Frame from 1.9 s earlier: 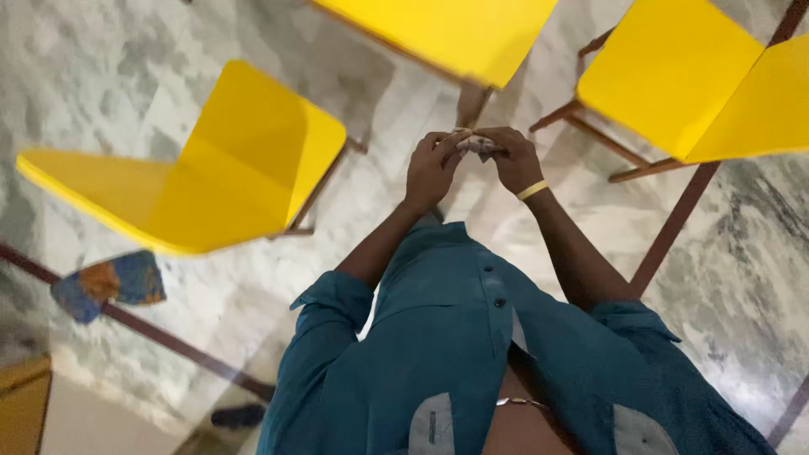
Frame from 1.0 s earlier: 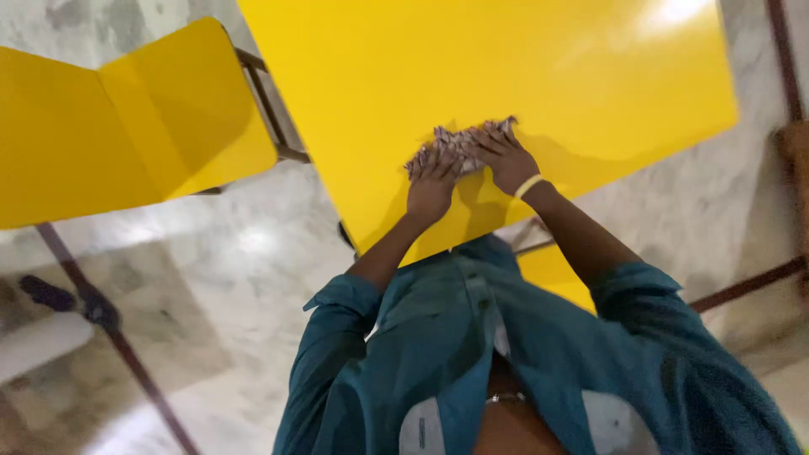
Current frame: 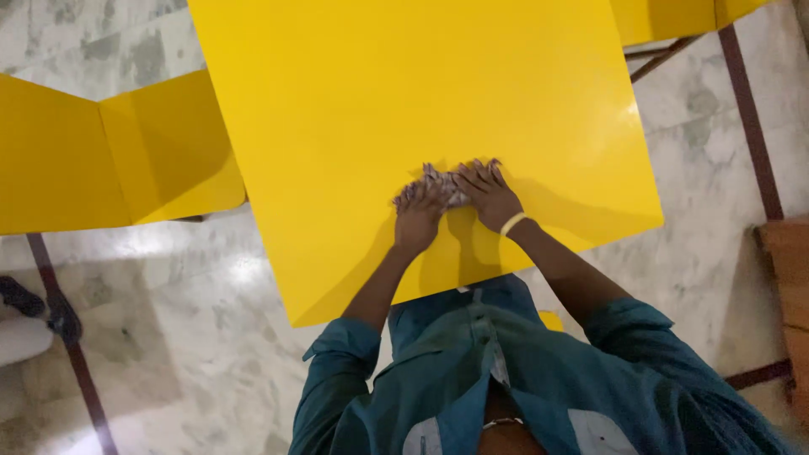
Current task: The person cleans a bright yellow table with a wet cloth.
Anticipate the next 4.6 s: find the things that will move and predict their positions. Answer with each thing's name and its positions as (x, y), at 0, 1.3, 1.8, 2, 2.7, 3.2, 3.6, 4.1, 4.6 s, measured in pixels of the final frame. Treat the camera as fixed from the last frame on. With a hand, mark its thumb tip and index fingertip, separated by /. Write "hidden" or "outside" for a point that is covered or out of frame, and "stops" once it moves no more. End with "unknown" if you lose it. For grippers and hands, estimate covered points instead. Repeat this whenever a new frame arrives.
grey patterned cleaning cloth: (446, 187) (471, 218) (473, 220) (476, 217) stops
left hand: (443, 209)/(449, 190) (472, 227)/(470, 199) (477, 227)/(475, 198) (480, 226)/(478, 196) (482, 228)/(479, 198) (482, 229)/(481, 199) (481, 229)/(479, 199) (485, 226)/(483, 197) (486, 231)/(486, 201)
right hand: (476, 196)/(458, 174) (484, 228)/(466, 216) (491, 226)/(471, 212) (495, 224)/(474, 209) (496, 229)/(477, 208) (498, 228)/(480, 211) (495, 228)/(478, 210) (498, 229)/(484, 209) (501, 228)/(487, 209)

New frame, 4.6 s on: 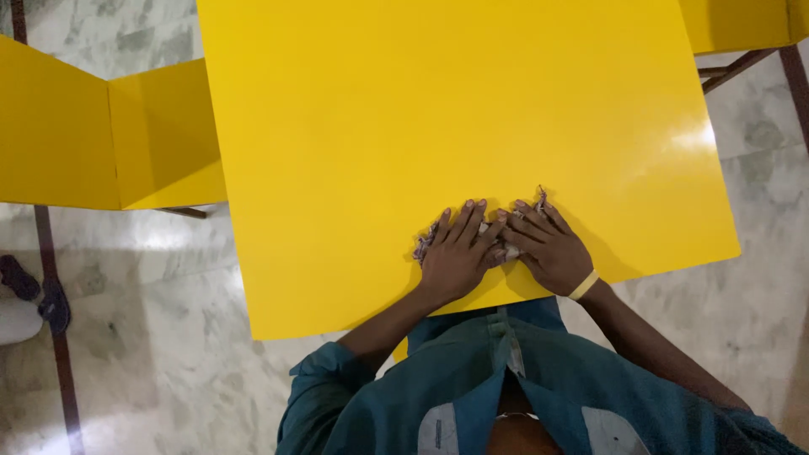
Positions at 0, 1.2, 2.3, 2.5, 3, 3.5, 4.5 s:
grey patterned cleaning cloth: (493, 239) (417, 118) (348, 164) (338, 146) (361, 304) (278, 134) (368, 63)
left hand: (499, 255)/(501, 219) (396, 145)/(390, 111) (323, 198)/(325, 167) (313, 174)/(324, 145) (340, 343)/(353, 322) (259, 170)/(261, 139) (347, 92)/(354, 55)
right hand: (518, 255)/(503, 230) (451, 126)/(416, 116) (389, 164)/(348, 158) (364, 154)/(333, 142) (409, 303)/(369, 318) (305, 140)/(266, 134) (403, 83)/(364, 60)

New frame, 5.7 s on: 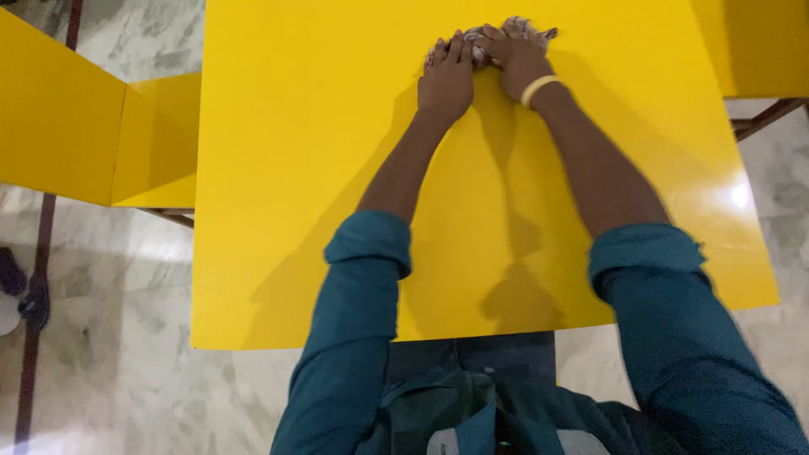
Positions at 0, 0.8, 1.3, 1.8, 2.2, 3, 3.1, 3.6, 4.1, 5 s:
grey patterned cleaning cloth: (482, 47) (527, 245) (557, 154) (566, 45) (580, 38) (667, 244) (664, 248) (671, 144) (652, 126) (555, 265)
left hand: (464, 74)/(470, 39) (492, 288)/(508, 252) (520, 181)/(541, 148) (549, 46)/(557, 37) (554, 46)/(571, 28) (626, 260)/(654, 254) (630, 272)/(659, 258) (650, 178)/(674, 169) (617, 136)/(637, 122) (509, 298)/(549, 284)
right hand: (501, 61)/(476, 37) (560, 267)/(526, 246) (602, 165)/(560, 145) (602, 47)/(607, 51) (612, 41)/(609, 37) (686, 247)/(676, 235) unknown

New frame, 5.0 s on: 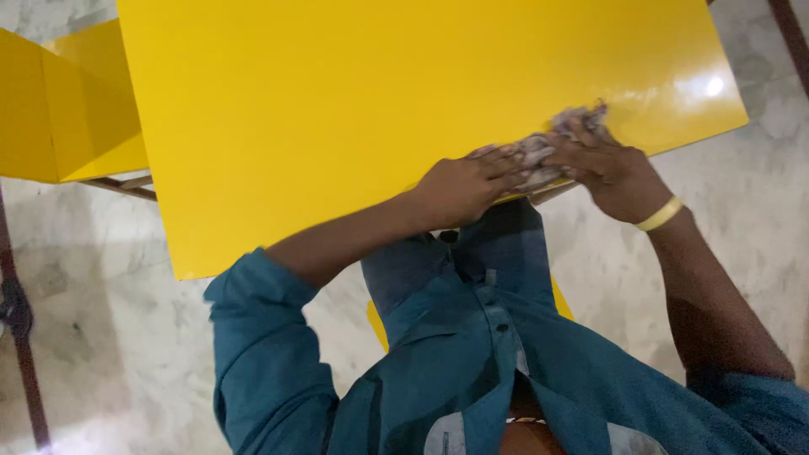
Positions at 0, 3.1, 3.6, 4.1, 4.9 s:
grey patterned cleaning cloth: (540, 154) hidden outside (303, 27) (192, 205)
left hand: (497, 200)/(536, 175) outside outside (280, 55)/(287, 24) (191, 242)/(174, 216)
right hand: (570, 169)/(550, 148) outside outside (338, 28)/(325, 24) (244, 191)/(211, 203)

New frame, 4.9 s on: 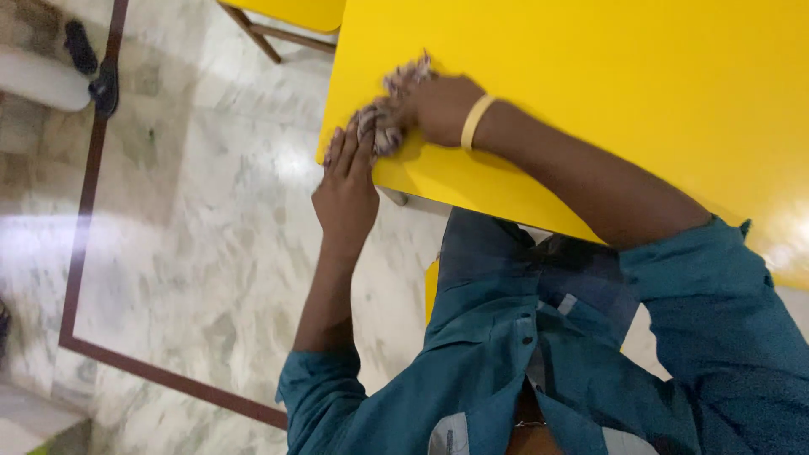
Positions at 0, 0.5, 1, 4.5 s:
grey patterned cleaning cloth: (382, 119) outside hidden (655, 69)
left hand: (367, 155)/(369, 125) outside outside (607, 90)/(637, 59)
right hand: (428, 128)/(391, 123) outside outside (674, 103)/(668, 89)

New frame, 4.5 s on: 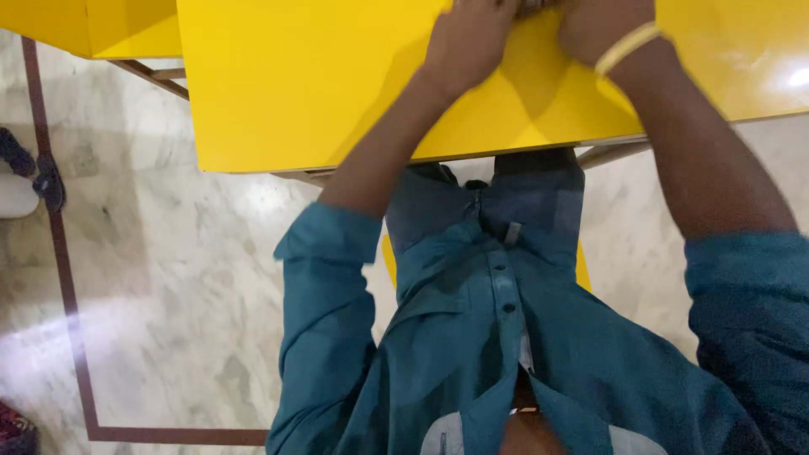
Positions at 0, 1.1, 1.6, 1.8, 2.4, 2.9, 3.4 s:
grey patterned cleaning cloth: (533, 5) (410, 24) outside outside outside (319, 67) (311, 196)
left hand: (495, 43)/(512, 2) (398, 67)/(401, 27) unknown
right hand: (565, 33)/(555, 21) (440, 57)/(410, 22) unknown

